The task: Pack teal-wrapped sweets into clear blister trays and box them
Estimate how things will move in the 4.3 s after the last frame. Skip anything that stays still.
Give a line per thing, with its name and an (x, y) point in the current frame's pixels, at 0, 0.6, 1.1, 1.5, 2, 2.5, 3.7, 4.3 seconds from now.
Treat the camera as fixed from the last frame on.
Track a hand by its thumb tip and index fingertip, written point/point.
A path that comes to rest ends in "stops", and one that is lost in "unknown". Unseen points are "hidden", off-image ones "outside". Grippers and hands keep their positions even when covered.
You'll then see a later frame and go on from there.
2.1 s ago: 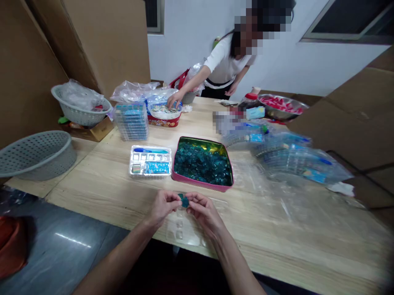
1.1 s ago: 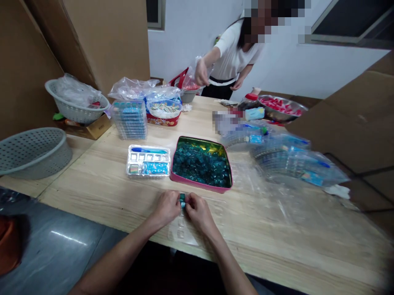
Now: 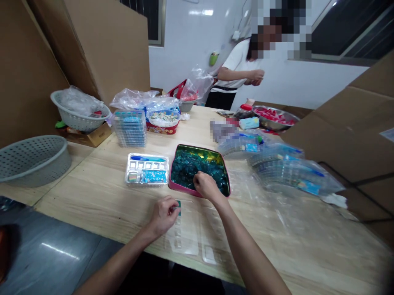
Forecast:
left hand: (178, 208)/(179, 210) (178, 208)/(180, 209) (182, 215)/(182, 208) (171, 213)/(176, 214) (174, 217)/(180, 220) (174, 219)/(180, 219) (177, 218)/(174, 218) (174, 225)/(172, 216)
right hand: (198, 181)/(194, 184) (199, 181)/(196, 183) (184, 212)/(186, 212) (182, 217)/(181, 217) (184, 218)/(179, 222) (194, 184)/(188, 183) (180, 218)/(179, 212) (177, 223)/(180, 218)

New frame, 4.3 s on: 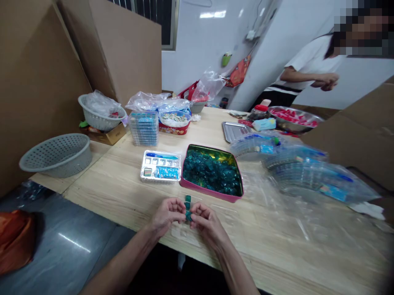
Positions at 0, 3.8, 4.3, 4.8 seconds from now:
clear blister tray: (188, 223) (194, 213) (191, 217) (189, 217)
left hand: (187, 218)/(185, 211) (188, 223)/(190, 221) (185, 218)/(187, 218) (194, 212)/(191, 205)
right hand: (190, 216)/(192, 213) (211, 168)/(207, 163) (210, 165)/(206, 160) (190, 212)/(190, 204)

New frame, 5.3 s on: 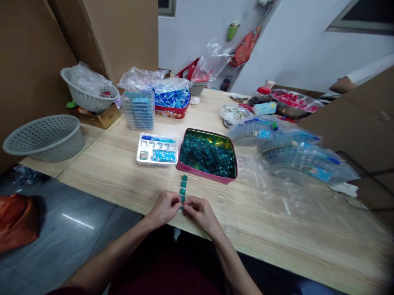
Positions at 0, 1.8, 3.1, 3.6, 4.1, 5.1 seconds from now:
clear blister tray: (185, 197) (175, 196) (153, 147) (89, 179) (99, 172) (100, 172)
clear blister tray: (227, 217) (227, 217) (227, 217) (227, 217) (220, 213) (189, 203)
kit tray with blue pen and blue packet: (158, 149) (158, 149) (154, 148) (90, 181) (100, 173) (100, 173)
teal-wrapped square sweet: (184, 178) (197, 198) (172, 142) (107, 165) (113, 162) (113, 162)
teal-wrapped square sweet: (183, 184) (187, 194) (164, 141) (100, 169) (107, 164) (106, 164)
teal-wrapped square sweet: (183, 192) (176, 192) (154, 142) (92, 172) (100, 168) (100, 167)
teal-wrapped square sweet: (182, 198) (165, 190) (143, 142) (82, 176) (92, 170) (92, 170)
teal-wrapped square sweet: (182, 206) (156, 188) (133, 142) (72, 181) (86, 173) (84, 173)
left hand: (179, 204)/(182, 208) (155, 191)/(158, 182) (133, 140)/(128, 132) (77, 175)/(75, 177) (102, 172)/(88, 159) (206, 224)/(206, 205)
right hand: (182, 206)/(183, 209) (192, 200)/(193, 195) (169, 138)/(176, 140) (172, 186)/(171, 184) (232, 206)/(228, 204) (205, 156)/(201, 157)

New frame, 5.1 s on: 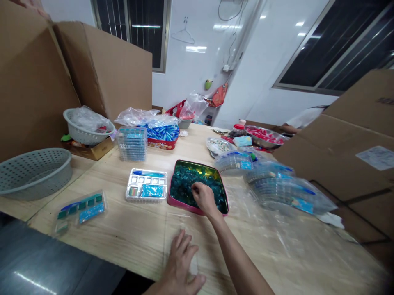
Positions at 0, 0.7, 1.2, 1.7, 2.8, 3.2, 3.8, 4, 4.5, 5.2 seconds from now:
teal-wrapped square sweet: hidden (186, 231) (183, 220) stops
teal-wrapped square sweet: hidden hidden hidden hidden (184, 230) (186, 245) (182, 227) stops
left hand: (200, 278)/(199, 250) (185, 233)/(182, 228) (177, 216)/(180, 220) (177, 215)/(181, 218) (181, 227)/(181, 231) (181, 244)/(183, 249) (176, 223)/(179, 228) (177, 227)/(179, 229) (175, 226)/(180, 230) (185, 221)/(185, 226)
right hand: (194, 190)/(190, 190) (187, 227)/(191, 226) (188, 218)/(187, 219) (192, 208)/(188, 213) (184, 233)/(188, 229) (183, 252)/(186, 246) (189, 223)/(187, 223) (189, 223)/(184, 224) (191, 200)/(185, 199) (188, 222)/(190, 221)

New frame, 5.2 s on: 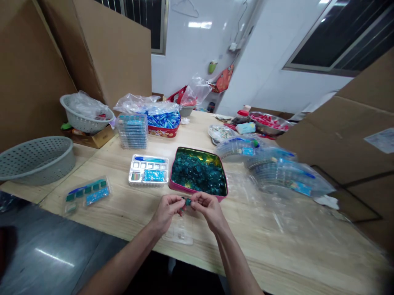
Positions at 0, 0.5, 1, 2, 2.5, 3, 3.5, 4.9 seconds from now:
teal-wrapped square sweet: (188, 202) (187, 207) (186, 209) (184, 215) (187, 206) (183, 214) stops
left hand: (187, 201)/(187, 206) (187, 207)/(186, 206) (187, 209)/(185, 209) (184, 216)/(183, 213) (183, 208)/(184, 201) (177, 215)/(182, 215) (175, 213)/(180, 214) (183, 201)/(183, 200)
right hand: (189, 202)/(192, 201) (189, 211)/(190, 214) (188, 213)/(188, 217) (185, 218)/(188, 215) (190, 206)/(194, 205) (186, 210)/(186, 211) (188, 209)/(185, 211) (186, 204)/(189, 200)

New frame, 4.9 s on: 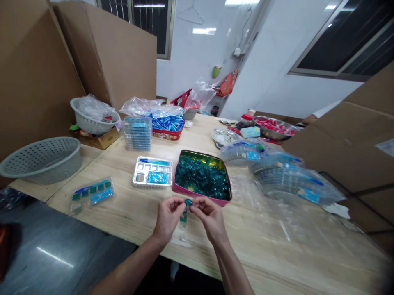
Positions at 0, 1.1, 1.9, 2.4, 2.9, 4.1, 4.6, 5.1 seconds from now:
teal-wrapped square sweet: (188, 202) (188, 219) (185, 227) (183, 224) (182, 227) stops
teal-wrapped square sweet: hidden hidden hidden hidden hidden (187, 219) (182, 238) (182, 240)
left hand: (187, 203)/(187, 203) (190, 224)/(188, 217) (180, 226)/(183, 225) (181, 225)/(186, 227) (182, 228)/(186, 232) (187, 219)/(186, 216) (176, 236)/(182, 240) (180, 241)/(185, 246)
right hand: (190, 206)/(193, 203) (187, 225)/(190, 221) (187, 226)/(191, 225) (191, 228)/(186, 230) (197, 184)/(192, 182) (188, 221)/(190, 218) (188, 240)/(185, 242) (185, 236)/(183, 245)

